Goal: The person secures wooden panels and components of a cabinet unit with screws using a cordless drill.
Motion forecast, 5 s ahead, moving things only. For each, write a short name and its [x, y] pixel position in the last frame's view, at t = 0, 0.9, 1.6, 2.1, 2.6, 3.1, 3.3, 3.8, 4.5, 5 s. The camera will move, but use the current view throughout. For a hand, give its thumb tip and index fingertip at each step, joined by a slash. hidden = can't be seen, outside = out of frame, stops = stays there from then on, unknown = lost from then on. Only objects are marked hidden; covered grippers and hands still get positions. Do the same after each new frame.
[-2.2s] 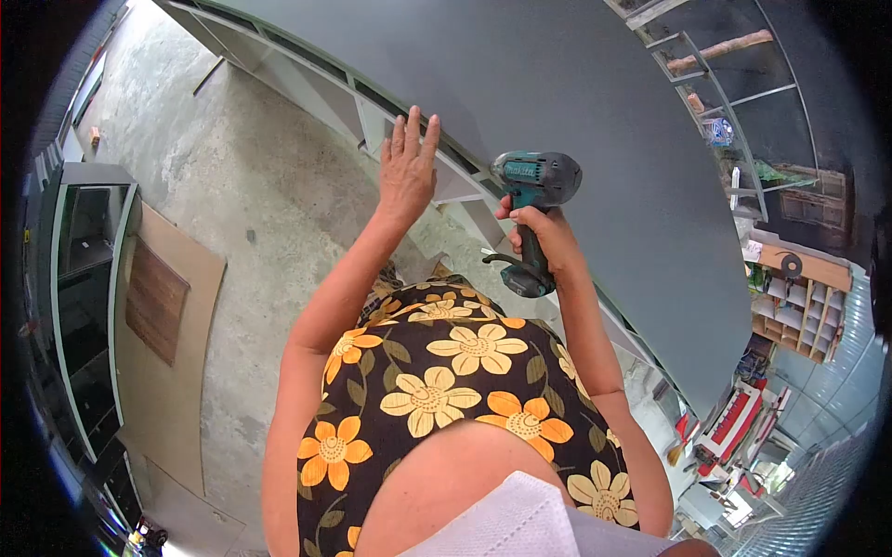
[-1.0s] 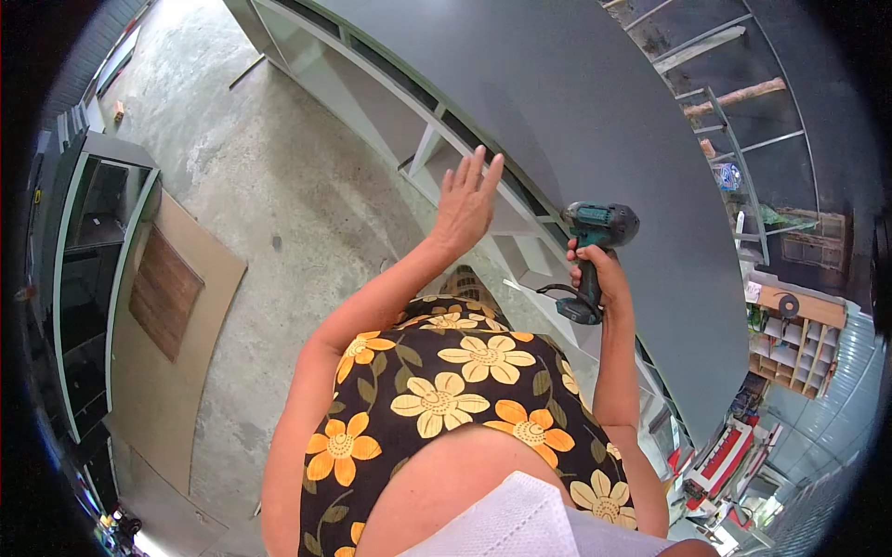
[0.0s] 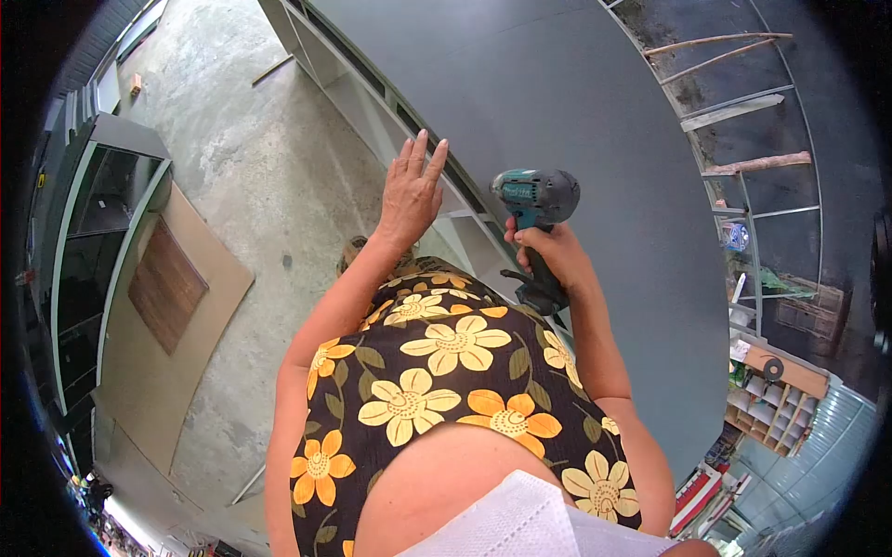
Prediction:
teal and black cordless drill: [532, 209] [526, 197] [441, 76] [444, 89] [468, 97] [430, 13] outside outside outside outside
left hand: [435, 186]/[446, 143] [426, 186]/[443, 141] [369, 127]/[369, 76] [373, 117]/[384, 68] [382, 119]/[402, 74] [341, 99]/[340, 45] [321, 80]/[315, 30] [337, 4]/outside [347, 11]/outside [325, 4]/outside
right hand: [520, 236]/[513, 227] [515, 226]/[510, 219] [429, 101]/[430, 102] [424, 115]/[430, 116] [447, 119]/[450, 122] [413, 32]/[415, 36] [396, 1]/[395, 8] outside outside outside

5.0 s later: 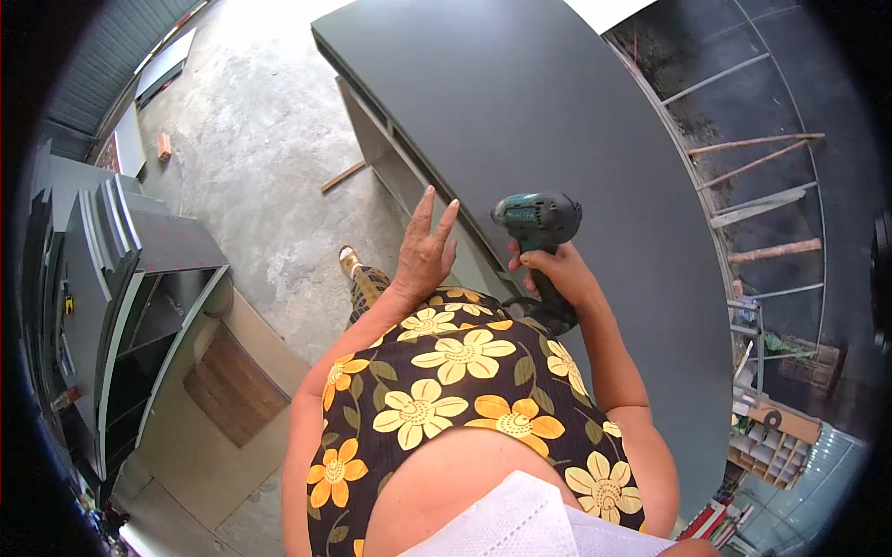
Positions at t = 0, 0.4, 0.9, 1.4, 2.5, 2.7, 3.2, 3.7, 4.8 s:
teal and black cordless drill: [538, 231] [461, 111] [413, 96] [408, 106] [339, 23] [331, 19] [316, 26] stops
left hand: [449, 243]/[457, 203] [410, 209]/[406, 165] [353, 195]/[349, 153] [328, 196]/[328, 162] [297, 53]/[290, 36] [308, 46]/[302, 31] [306, 46]/[309, 34] [304, 48]/[309, 35] [273, 60]/[291, 39]
right hand: [522, 258]/[520, 249] [449, 137]/[448, 142] [400, 118]/[404, 126] [395, 124]/[399, 132] [324, 41]/[327, 43] [315, 36]/[320, 39] [300, 40]/[307, 42] [296, 42]/[303, 46] [293, 43]/[300, 50]

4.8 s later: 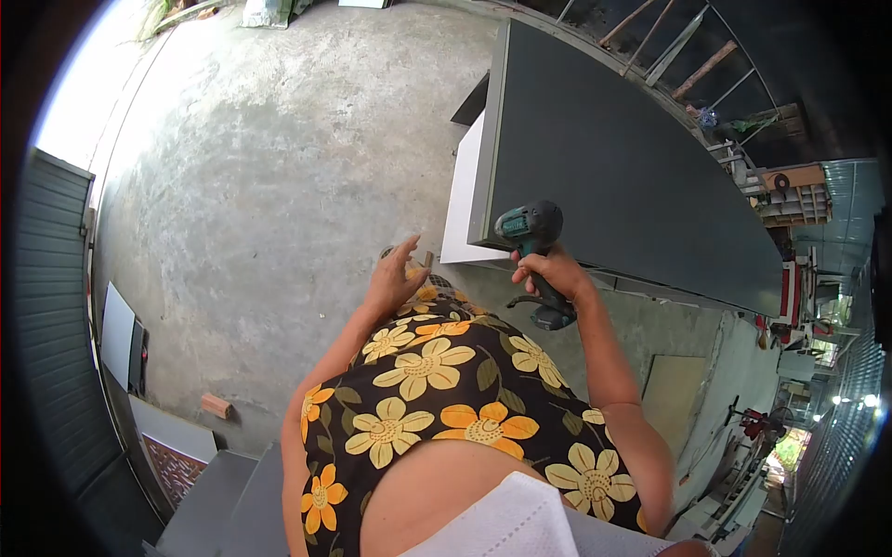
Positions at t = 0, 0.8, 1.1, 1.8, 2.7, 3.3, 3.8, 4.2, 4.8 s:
teal and black cordless drill: [530, 235] [539, 135] [540, 101] [519, 12] [523, 16] [486, 34] [470, 53] [474, 58] [433, 86]
left hand: [426, 272]/[417, 236] [395, 176]/[399, 152] [432, 135]/[438, 117] [459, 48]/[476, 34] [472, 55]/[488, 39] [446, 80]/[460, 69] [423, 100]/[429, 92] [404, 99]/[411, 91] [387, 106]/[395, 98]
right hand: [524, 262]/[520, 260] [522, 146]/[518, 146] [525, 101]/[521, 103] [503, 12]/[504, 17] [507, 18]/[509, 24] [476, 37]/[495, 34] [468, 59]/[485, 52] [471, 65]/[489, 58] [433, 93]/[452, 81]

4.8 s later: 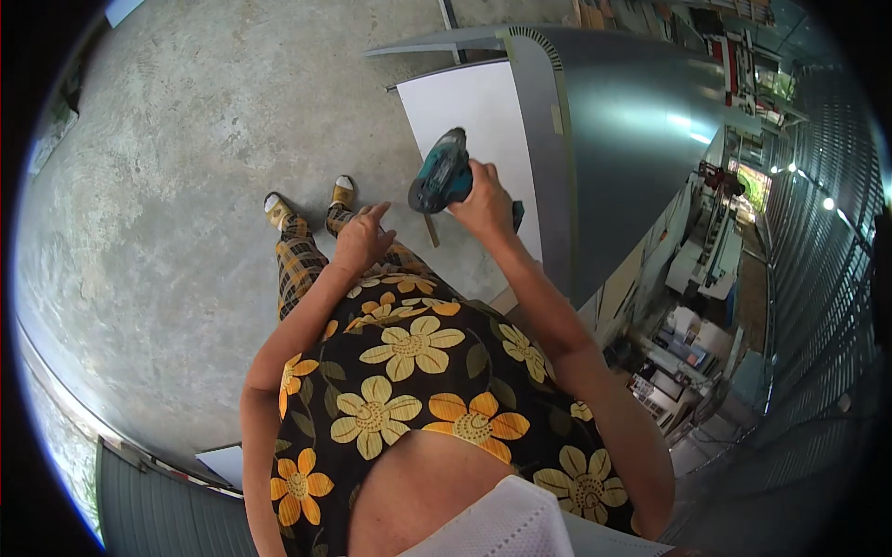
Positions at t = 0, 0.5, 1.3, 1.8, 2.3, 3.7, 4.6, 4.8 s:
teal and black cordless drill: [445, 177] [492, 212] [513, 209] [512, 267] [530, 300] [499, 278] [420, 203] [416, 196]
left hand: [390, 235]/[386, 204] [378, 255]/[377, 226] [392, 266]/[389, 241] [428, 283]/[426, 261] [445, 289]/[444, 268] [439, 275]/[432, 255] [381, 240]/[372, 227] [377, 226]/[369, 214]
right hand: [456, 197]/[474, 162] [488, 228]/[514, 209] [509, 225]/[530, 213] [508, 279]/[529, 264] [525, 308]/[545, 298] [497, 287]/[509, 273] [424, 216]/[435, 197] [418, 207]/[429, 191]

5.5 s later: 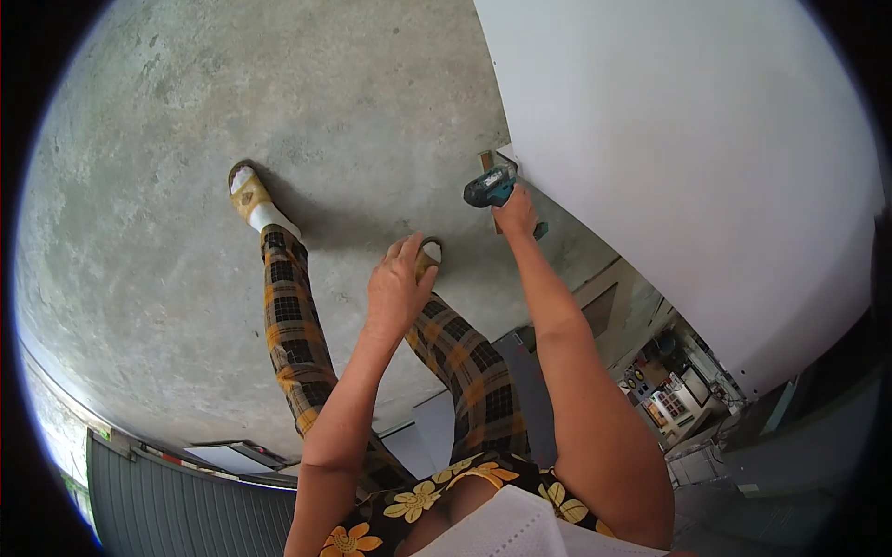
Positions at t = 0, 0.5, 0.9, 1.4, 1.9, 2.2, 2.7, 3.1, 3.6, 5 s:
teal and black cordless drill: [495, 191] [493, 180] [481, 169] [473, 97] [470, 89] [452, 52] outside outside [375, 105] hidden
left hand: [430, 271]/[418, 235] [432, 278]/[423, 243] [432, 272]/[422, 236] [422, 247]/[408, 213] [415, 232]/[401, 198] [411, 223]/[396, 190] [387, 202]/[372, 169] [388, 201]/[373, 167] [398, 260]/[389, 226] [246, 351]/[237, 324]
right hand: [495, 207]/[514, 189] [496, 195]/[512, 183] [483, 186]/[504, 169] [474, 118]/[497, 100] [471, 110]/[493, 92] [455, 73]/[480, 51] [438, 8]/outside [437, 4]/outside [386, 129]/[412, 89] unknown

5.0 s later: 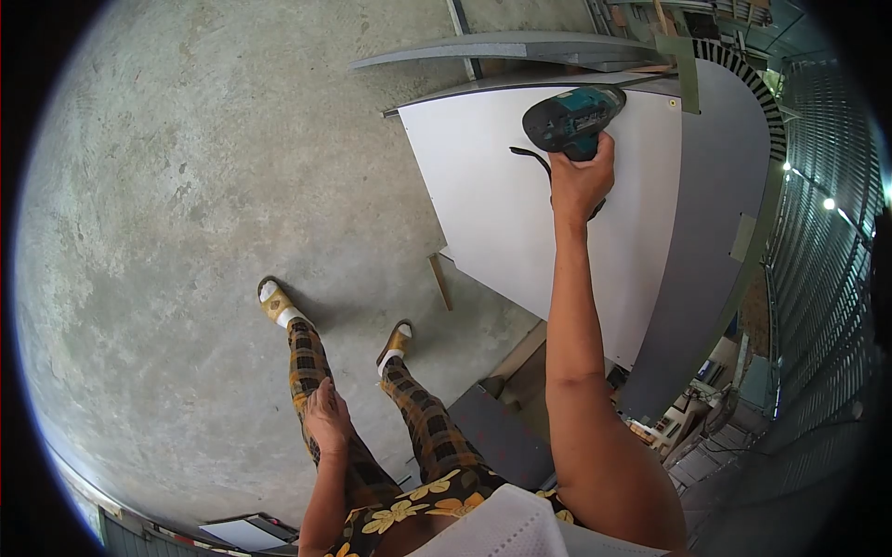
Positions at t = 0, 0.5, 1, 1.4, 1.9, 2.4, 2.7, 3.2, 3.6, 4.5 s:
teal and black cordless drill: [574, 124] [613, 124] [606, 135] [400, 372] [487, 406] [491, 450] [505, 480] [548, 535] [563, 535] [562, 521]
left hand: [333, 395]/[327, 382] [327, 394]/[323, 383] [331, 393]/[326, 383] [304, 411]/[296, 401] [224, 422]/[213, 409] [368, 424]/[361, 409] [379, 412]/[374, 401] [433, 373]/[428, 366] [448, 395]/[443, 389] [480, 424]/[475, 421]
right hand: [551, 142]/[590, 132] [586, 136]/[632, 128] [577, 157]/[603, 146] [423, 387]/[427, 367] [485, 429]/[493, 422] [485, 468]/[486, 461] [498, 491]/[498, 486] [543, 536]/[542, 538] [558, 537]/[559, 540] [557, 524]/[560, 527]

